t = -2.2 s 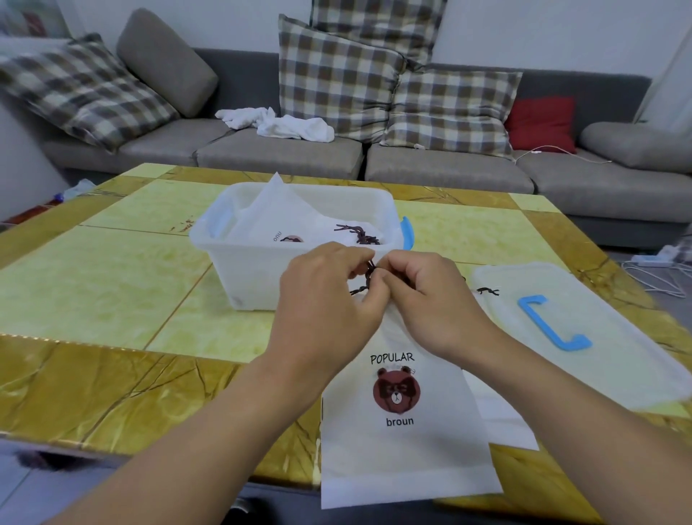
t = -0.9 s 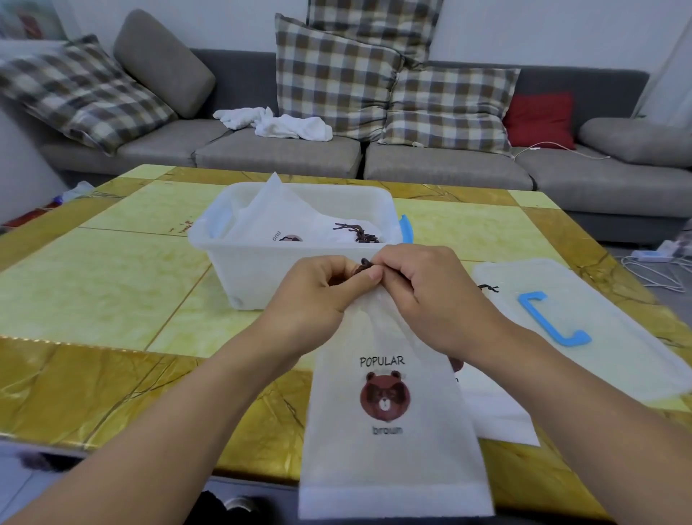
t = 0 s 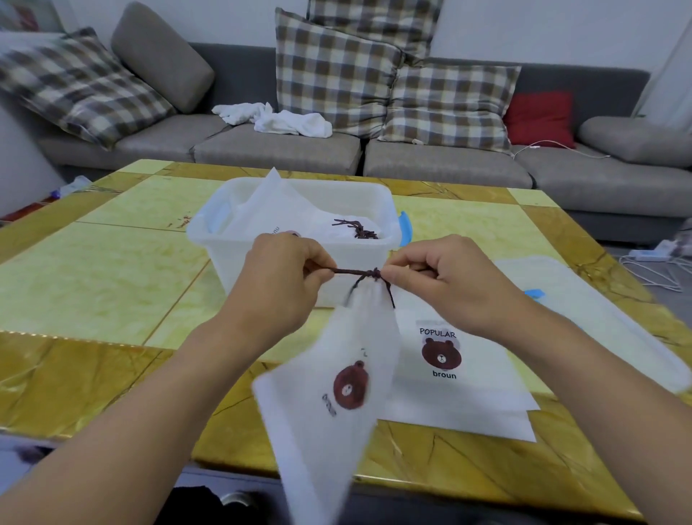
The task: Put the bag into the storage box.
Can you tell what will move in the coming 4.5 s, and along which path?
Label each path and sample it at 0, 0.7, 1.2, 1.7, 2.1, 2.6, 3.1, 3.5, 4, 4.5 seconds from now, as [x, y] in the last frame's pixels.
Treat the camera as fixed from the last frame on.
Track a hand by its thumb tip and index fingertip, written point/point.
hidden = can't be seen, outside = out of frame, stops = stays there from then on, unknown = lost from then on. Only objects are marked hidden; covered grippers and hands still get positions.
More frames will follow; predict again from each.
white drawstring bag with bear print: [341, 388] [334, 256] [305, 211] stops
white drawstring bag with bear print: [441, 353] [441, 353] [441, 353] [441, 353] [440, 349] [448, 357] [368, 386] [367, 352] [381, 304] [376, 319]
left hand: [331, 270]/[337, 270] [296, 187]/[298, 182] [295, 253]/[280, 232] [313, 254]/[299, 227] [370, 278]/[367, 252] [410, 302]/[383, 241] [340, 257]/[319, 283] [280, 219]/[263, 248] [204, 241]/[197, 251] [385, 278]/[383, 236]
right hand: [384, 271]/[387, 287] [401, 199]/[384, 196] [332, 198]/[339, 163] [344, 158]/[356, 177] [421, 309]/[431, 282] [427, 314]/[455, 306] [425, 261]/[456, 289] [454, 238]/[468, 263] [508, 241]/[514, 249] [390, 243]/[379, 241]

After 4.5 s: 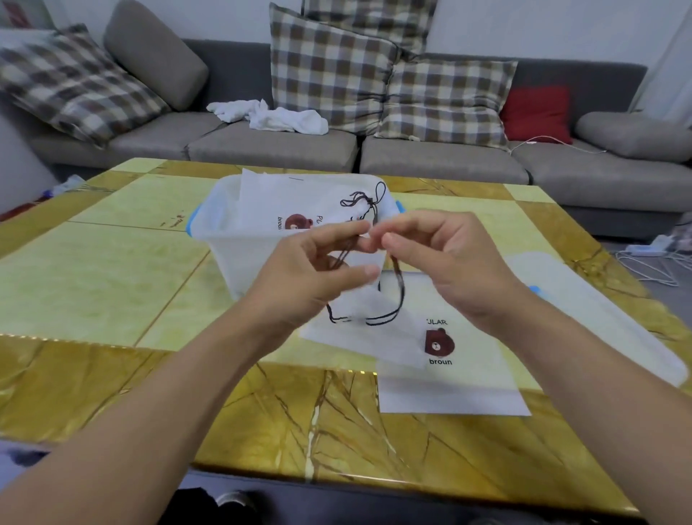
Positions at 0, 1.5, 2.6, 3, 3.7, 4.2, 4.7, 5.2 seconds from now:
white drawstring bag with bear print: [365, 319] [335, 369] [357, 359] [356, 366] [315, 305] [368, 373] [397, 369] [398, 400]
left hand: [378, 276]/[375, 233] [346, 218]/[381, 243] [306, 249]/[282, 233] [347, 321]/[313, 327] [379, 301]/[366, 325] [346, 261]/[361, 282] [355, 258]/[370, 280] [360, 267]/[376, 275]
right hand: [382, 241]/[372, 239] [359, 243]/[374, 276] [375, 332]/[393, 330] [383, 324]/[404, 345] [371, 303]/[391, 330] [369, 276]/[372, 284] [359, 272]/[361, 268] [386, 249]/[396, 261]

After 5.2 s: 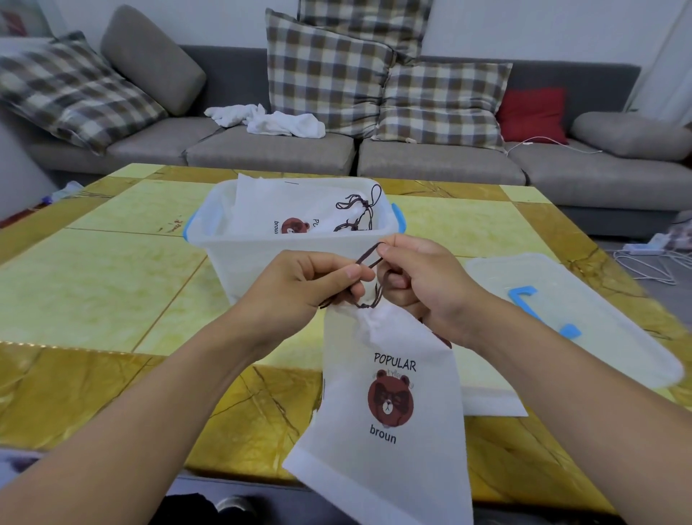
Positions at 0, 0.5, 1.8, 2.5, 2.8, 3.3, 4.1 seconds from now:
white drawstring bag with bear print: [390, 403] [398, 407] [389, 360] [375, 357] [377, 356] [362, 334] [358, 323]
left hand: [355, 270]/[371, 278] [358, 283]/[376, 277] [338, 258]/[358, 271] [332, 241]/[363, 265] [367, 271]/[367, 272] [348, 260]/[354, 260] [354, 260]/[354, 259]
right hand: [381, 252]/[390, 264] [386, 265]/[385, 273] [374, 259]/[368, 260] [361, 281]/[360, 289] [362, 279]/[360, 292] [374, 277]/[362, 273] [367, 281]/[367, 272]

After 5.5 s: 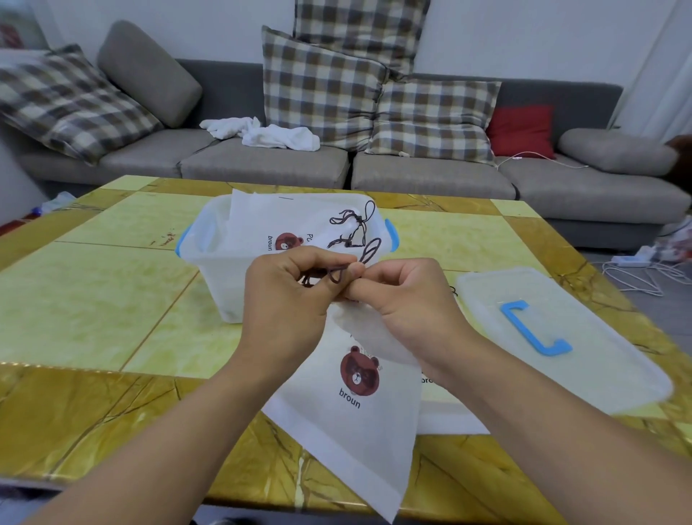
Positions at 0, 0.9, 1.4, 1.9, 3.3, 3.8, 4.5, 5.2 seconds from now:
white drawstring bag with bear print: [357, 381] [344, 391] [371, 380] [354, 408] [341, 379] [368, 402] [350, 436] [359, 410]
left hand: [351, 269]/[355, 258] [343, 261]/[347, 257] [345, 274]/[351, 276] [348, 281]/[353, 284] [348, 282]/[355, 281] [353, 282]/[361, 280] [347, 274]/[353, 273] [356, 278]/[355, 273]
right hand: [342, 286]/[349, 300] [347, 284]/[361, 266] [373, 284]/[347, 273] [375, 275]/[366, 268] [351, 304]/[347, 295] [359, 298]/[384, 302] [362, 300]/[352, 285] [360, 289]/[342, 291]

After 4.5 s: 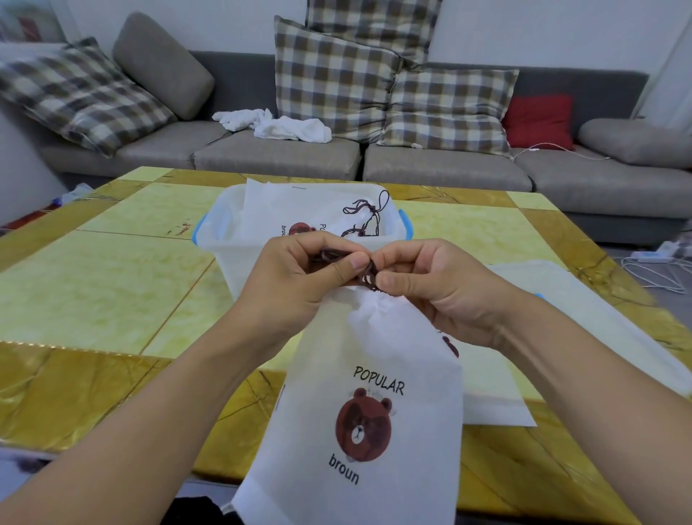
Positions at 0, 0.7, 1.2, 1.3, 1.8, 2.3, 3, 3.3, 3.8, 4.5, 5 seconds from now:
white drawstring bag with bear print: [364, 420] [374, 395] [380, 399] [371, 404] [389, 412] [366, 395] [358, 390] [368, 395] [347, 403] [403, 389] [404, 378]
left hand: [363, 260]/[369, 259] [371, 264]/[371, 260] [370, 268]/[373, 265] [374, 269]/[376, 267] [365, 267]/[368, 261] [364, 269]/[366, 263] [362, 266]/[362, 260] [365, 271]/[369, 263] [362, 270]/[364, 262] [362, 276]/[363, 271] [364, 286]/[368, 279]
right hand: [378, 286]/[367, 272] [376, 276]/[357, 278] [370, 289]/[367, 288] [375, 292]/[377, 295] [388, 265]/[369, 288] [374, 282]/[352, 279] [371, 279]/[349, 281] [359, 295]/[354, 289] [378, 280]/[367, 285] [388, 265]/[375, 263] [395, 286]/[370, 274]

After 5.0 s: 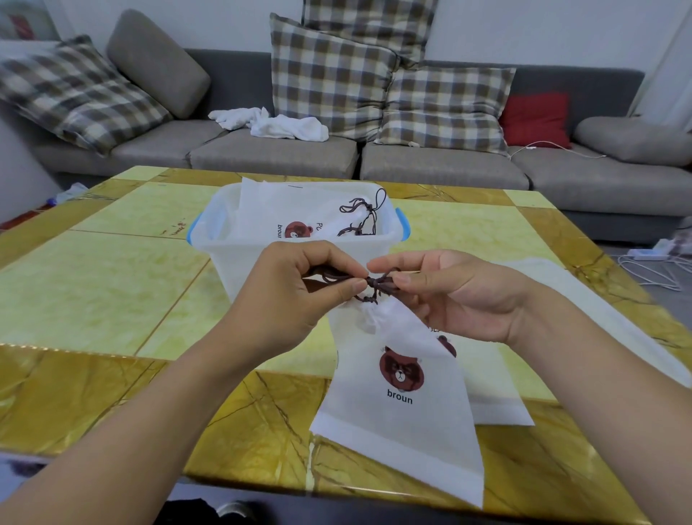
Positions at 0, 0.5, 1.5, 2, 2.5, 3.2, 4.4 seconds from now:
white drawstring bag with bear print: [401, 379] [382, 386] [376, 386] [396, 382] [409, 366] [392, 405] [395, 409]
left hand: [361, 286]/[365, 279] [365, 291]/[369, 285] [363, 292]/[366, 287] [365, 290]/[366, 284] [355, 278]/[357, 269] [350, 259]/[362, 267] [348, 275]/[361, 293]
right hand: [393, 285]/[367, 274] [393, 288]/[362, 271] [384, 298]/[368, 289] [362, 291]/[358, 291] [367, 285]/[362, 288] [367, 252]/[362, 271] [368, 267]/[375, 289]

